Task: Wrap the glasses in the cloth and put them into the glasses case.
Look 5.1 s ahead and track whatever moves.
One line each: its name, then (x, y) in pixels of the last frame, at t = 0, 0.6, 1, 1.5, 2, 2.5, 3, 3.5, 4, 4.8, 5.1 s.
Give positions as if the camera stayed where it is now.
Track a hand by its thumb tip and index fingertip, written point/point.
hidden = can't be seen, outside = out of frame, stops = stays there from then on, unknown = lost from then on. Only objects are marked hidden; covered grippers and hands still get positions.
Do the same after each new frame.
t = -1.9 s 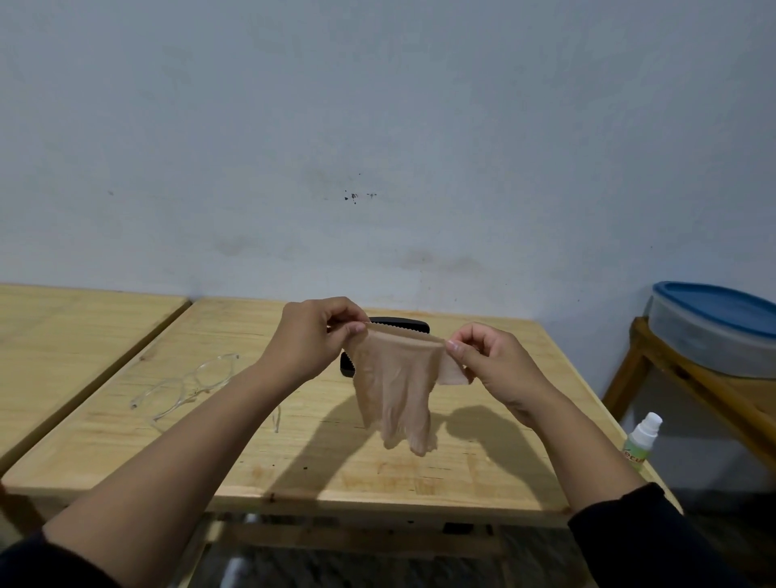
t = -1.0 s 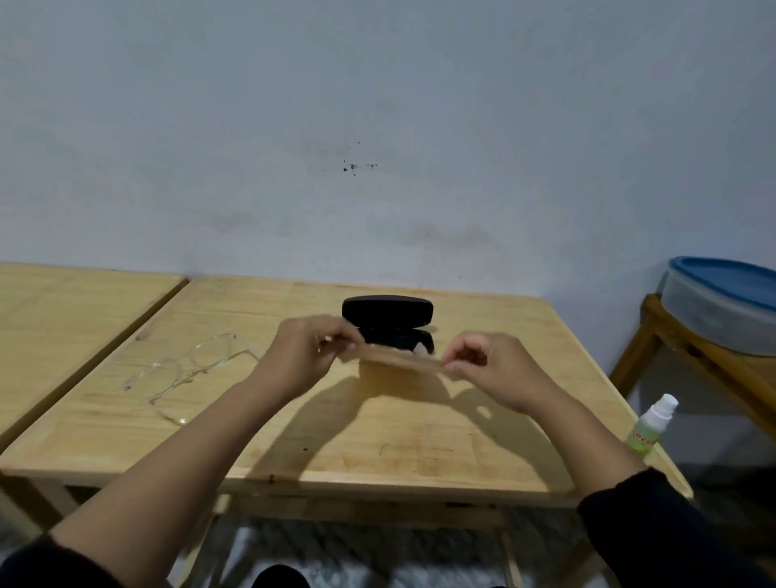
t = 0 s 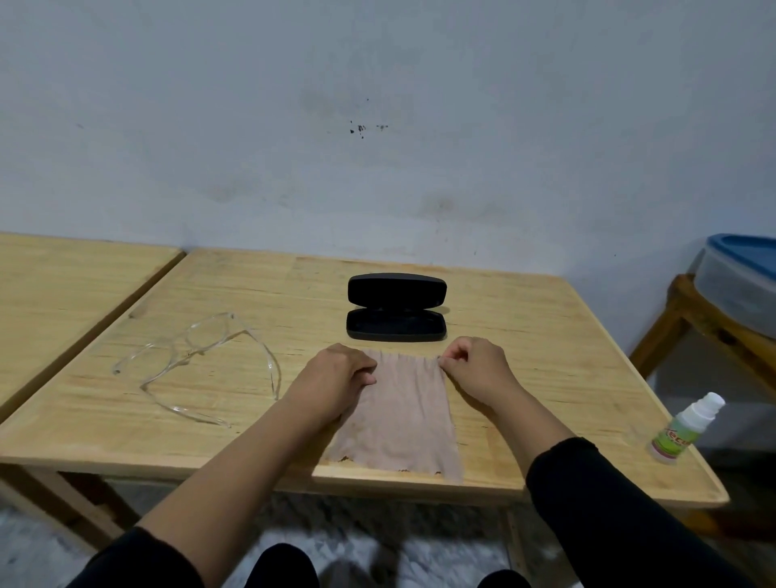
beige cleaning cloth: (398, 412) (403, 404) (395, 410) (395, 410) (395, 410) (395, 410) (395, 410) (395, 410) (395, 410) (399, 412) (403, 396)
clear-framed glasses: (181, 349) (181, 349) (181, 349) (181, 349) (177, 343) (228, 359) (391, 386) (403, 395) (404, 395) (405, 387) (405, 387)
left hand: (375, 369)/(368, 371) (388, 393)/(370, 376) (372, 431)/(348, 405) (159, 406)/(178, 378) (149, 397)/(159, 379) (166, 330)/(171, 314) (341, 338)/(346, 331) (361, 356)/(367, 349) (359, 361)/(362, 342) (340, 446)/(349, 441) (347, 410)/(348, 411)
right hand: (441, 357)/(440, 362) (430, 380)/(433, 356) (428, 417)/(435, 370) (312, 346)/(297, 344) (267, 349)/(250, 343) (281, 312)/(274, 316) (462, 326)/(454, 324) (472, 346)/(466, 343) (469, 365)/(468, 340) (448, 455)/(441, 447) (449, 422)/(446, 423)

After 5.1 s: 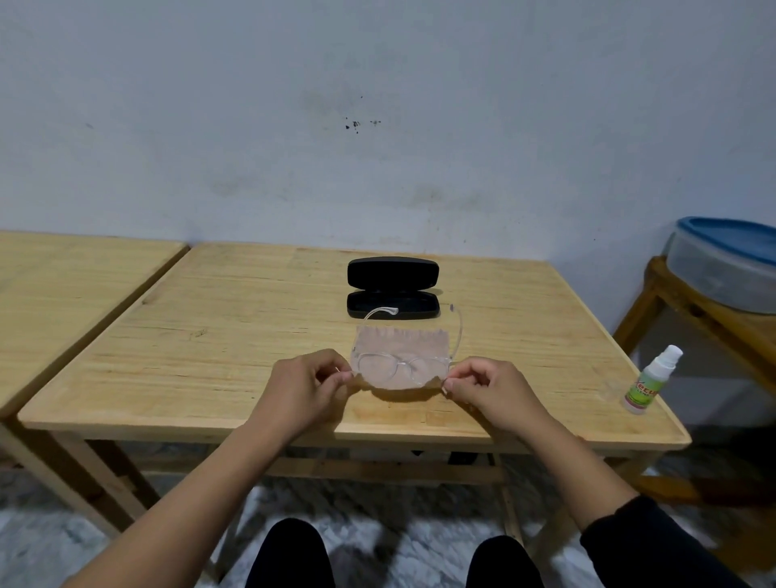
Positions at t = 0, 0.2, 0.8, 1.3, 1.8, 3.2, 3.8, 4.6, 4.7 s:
left hand: (351, 373)/(352, 374) (354, 355)/(356, 359) (359, 346)/(364, 344) (350, 318)/(351, 317) (362, 317)/(367, 318) (358, 352)/(364, 354) (354, 343)/(356, 344) (344, 367)/(345, 364) (341, 356)/(341, 351)
right hand: (444, 381)/(441, 383) (449, 367)/(443, 368) (445, 356)/(447, 350) (454, 331)/(452, 328) (439, 326)/(436, 326) (448, 352)/(439, 342) (451, 339)/(445, 335) (468, 357)/(456, 349) (470, 352)/(460, 342)

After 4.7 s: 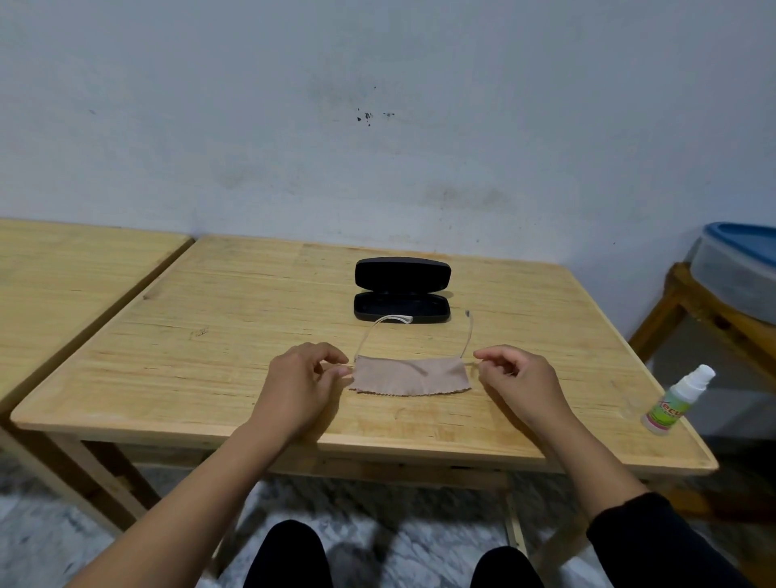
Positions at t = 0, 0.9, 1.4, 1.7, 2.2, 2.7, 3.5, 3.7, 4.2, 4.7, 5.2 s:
beige cleaning cloth: (410, 376) (421, 380) (417, 381) (416, 347) (405, 292) (403, 302) stops
clear-framed glasses: (411, 370) (419, 367) (414, 365) (414, 331) (405, 282) (403, 292) stops
left hand: (347, 363)/(347, 357) (379, 353)/(392, 345) (382, 351)/(388, 349) (383, 320)/(388, 318) (374, 275)/(380, 272) (375, 287)/(381, 285) (377, 308)/(370, 298) (359, 276)/(354, 273) (381, 318)/(359, 264) (380, 318)/(359, 269) (378, 316)/(362, 272)
right hand: (483, 362)/(472, 351) (456, 354)/(451, 349) (442, 364)/(439, 355) (445, 329)/(440, 328) (433, 280)/(431, 279) (429, 290)/(425, 289) (431, 310)/(436, 288) (448, 287)/(449, 284) (449, 267)/(447, 264) (449, 274)/(447, 271) (452, 282)/(449, 275)

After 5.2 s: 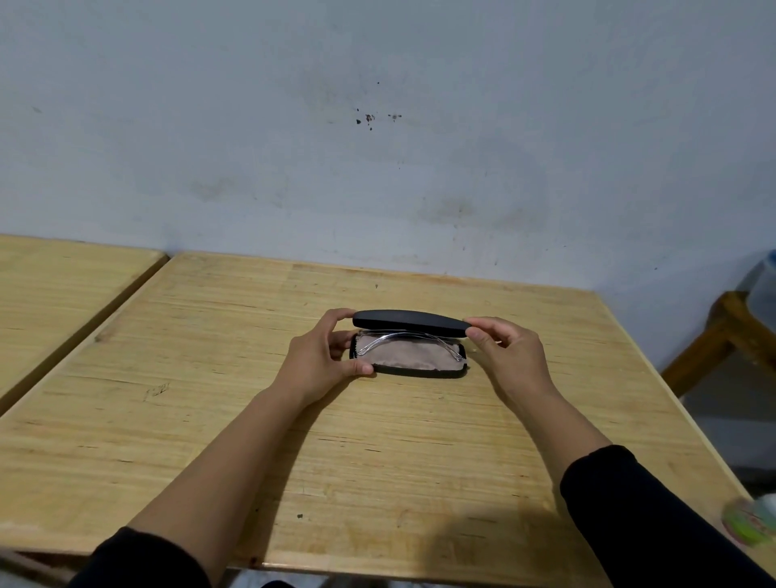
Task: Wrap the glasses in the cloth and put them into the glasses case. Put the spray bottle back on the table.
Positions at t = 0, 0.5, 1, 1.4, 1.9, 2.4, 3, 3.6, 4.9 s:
black glasses case: (410, 341) (409, 344) (408, 349) (406, 318) (387, 272) stops
small spray bottle with green label: (752, 520) (752, 520) (752, 520) (752, 520) hidden hidden hidden hidden outside
left hand: (377, 371)/(359, 312) (378, 371)/(358, 316) (373, 371)/(362, 328) (368, 335)/(355, 298) (355, 280)/(343, 250) (358, 277)/(345, 251) (364, 265)/(353, 249) (496, 269)/(473, 228) (720, 523)/(709, 473)
right hand: (468, 327)/(464, 318) (467, 335)/(464, 324) (460, 356)/(462, 336) (450, 327)/(461, 304) (421, 279)/(434, 264) (420, 278)/(432, 263) (419, 270)/(432, 251) (587, 290)/(610, 255) (769, 527)/outside

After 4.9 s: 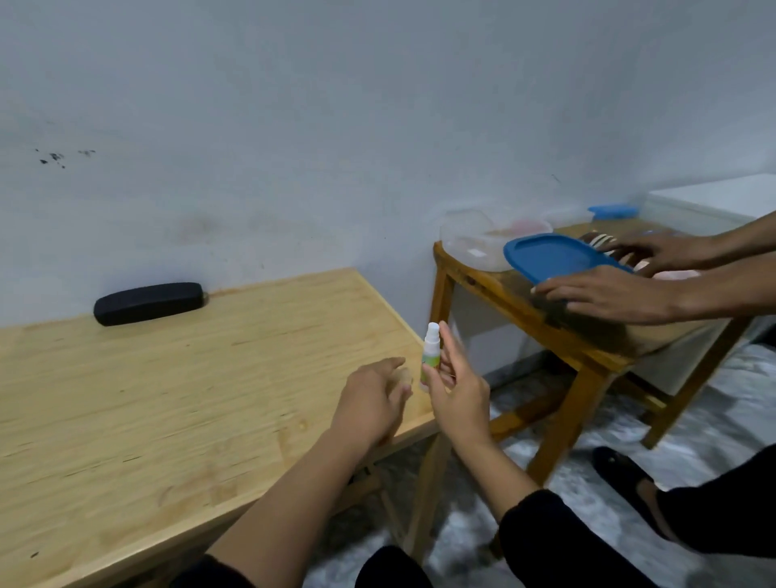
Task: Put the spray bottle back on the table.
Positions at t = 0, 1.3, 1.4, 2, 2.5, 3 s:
small spray bottle with green label: (432, 355) (422, 364) (424, 365) (383, 335) (258, 292) (218, 274)
small clear bottle cap: (403, 378) (426, 335) (427, 336) (386, 306) (253, 264) (211, 254)
left hand: (407, 379)/(401, 352) (382, 376)/(370, 353) (382, 375)/(370, 352) (343, 362)/(339, 346) (188, 348)/(167, 336) (186, 346)/(164, 332)
right hand: (425, 366)/(442, 319) (418, 372)/(420, 322) (418, 373)/(420, 324) (377, 344)/(388, 292) (254, 302)/(253, 255) (218, 280)/(210, 245)

